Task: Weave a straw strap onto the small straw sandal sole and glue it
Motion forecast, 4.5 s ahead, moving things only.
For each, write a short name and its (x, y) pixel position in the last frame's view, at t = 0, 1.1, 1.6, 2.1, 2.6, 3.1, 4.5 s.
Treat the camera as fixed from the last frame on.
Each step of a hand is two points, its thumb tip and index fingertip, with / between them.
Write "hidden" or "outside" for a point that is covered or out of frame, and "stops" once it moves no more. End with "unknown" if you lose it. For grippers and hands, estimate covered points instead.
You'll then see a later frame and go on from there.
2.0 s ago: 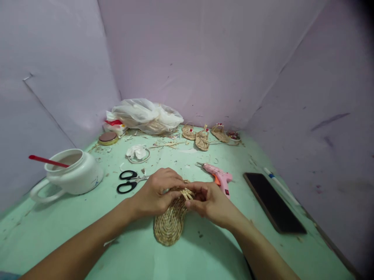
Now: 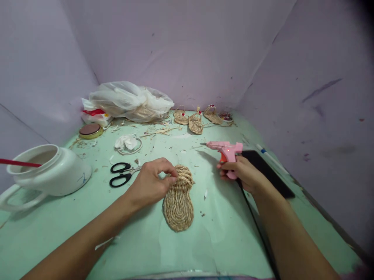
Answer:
pink hot glue gun: (228, 152) (225, 196) (227, 198) (226, 197) (240, 175) (220, 166) (220, 166)
left hand: (174, 177)/(176, 180) (167, 184)/(172, 189) (166, 184)/(171, 189) (167, 184)/(172, 188) (167, 181)/(172, 184) (168, 180)/(173, 183) (168, 166)/(172, 170)
right hand: (220, 165)/(220, 165) (219, 209)/(212, 203) (221, 210)/(213, 199) (220, 209)/(213, 195) (231, 184)/(225, 183) unknown

